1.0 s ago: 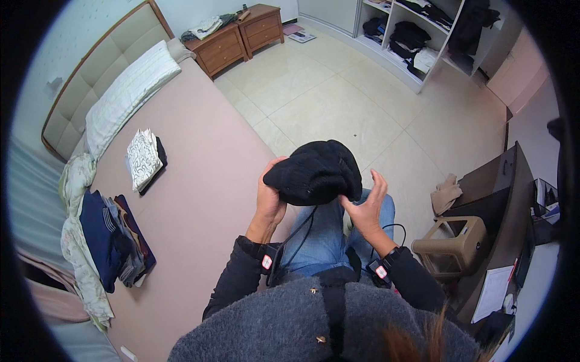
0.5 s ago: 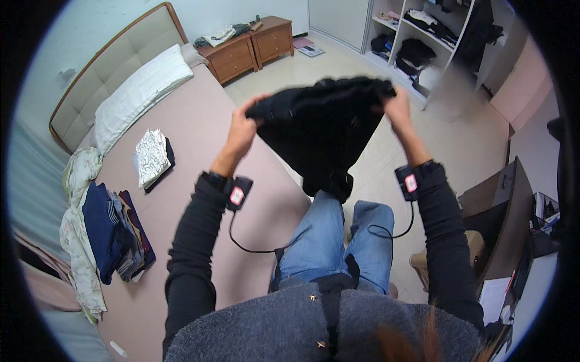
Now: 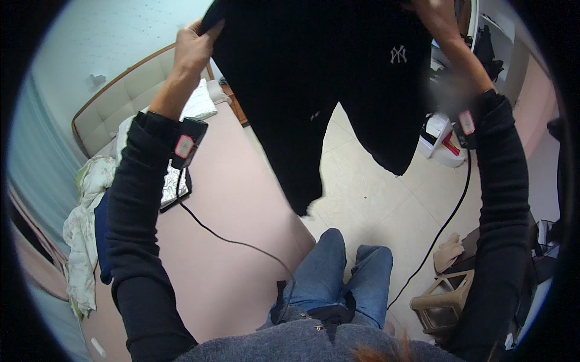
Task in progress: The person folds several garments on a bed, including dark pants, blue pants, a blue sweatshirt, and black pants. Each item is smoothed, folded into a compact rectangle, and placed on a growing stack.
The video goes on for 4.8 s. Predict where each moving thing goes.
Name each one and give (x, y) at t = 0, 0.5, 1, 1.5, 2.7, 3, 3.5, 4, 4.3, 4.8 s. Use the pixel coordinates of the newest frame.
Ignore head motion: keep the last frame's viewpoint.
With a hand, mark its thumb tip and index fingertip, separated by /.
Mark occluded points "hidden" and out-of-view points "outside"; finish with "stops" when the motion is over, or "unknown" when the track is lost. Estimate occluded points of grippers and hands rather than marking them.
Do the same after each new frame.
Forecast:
black sweatpants with white logo: (326, 77) (226, 138) (208, 200) (212, 215) stops
left hand: (222, 25)/(221, 24) (63, 26)/(64, 36) (130, 156)/(127, 157) (235, 273)/(236, 275) (244, 241)/(241, 236) (226, 235)/(228, 235) (210, 234)/(206, 231) (206, 224)/(206, 225) (331, 197)/(331, 197) (346, 225)/(348, 194)
right hand: outside outside (213, 117)/(213, 100) (287, 259)/(298, 255) (261, 271)/(260, 245) stops

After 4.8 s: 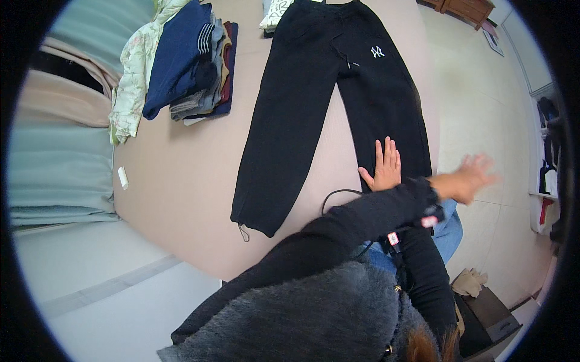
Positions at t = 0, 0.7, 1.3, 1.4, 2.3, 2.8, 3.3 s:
black sweatpants with white logo: (335, 74) (341, 77) (345, 77) (346, 77) stops
left hand: (467, 201)/(493, 177) (331, 184)/(336, 180) (397, 195)/(398, 201) (400, 188)/(404, 193) (410, 165)/(413, 173) (401, 155)/(415, 170) (406, 163)/(412, 173)
right hand: (360, 167)/(379, 139) (425, 227)/(423, 197) (427, 204)/(438, 188) (428, 200)/(438, 185) (420, 198)/(422, 193) (414, 182)/(420, 176) (498, 207)/(501, 205)

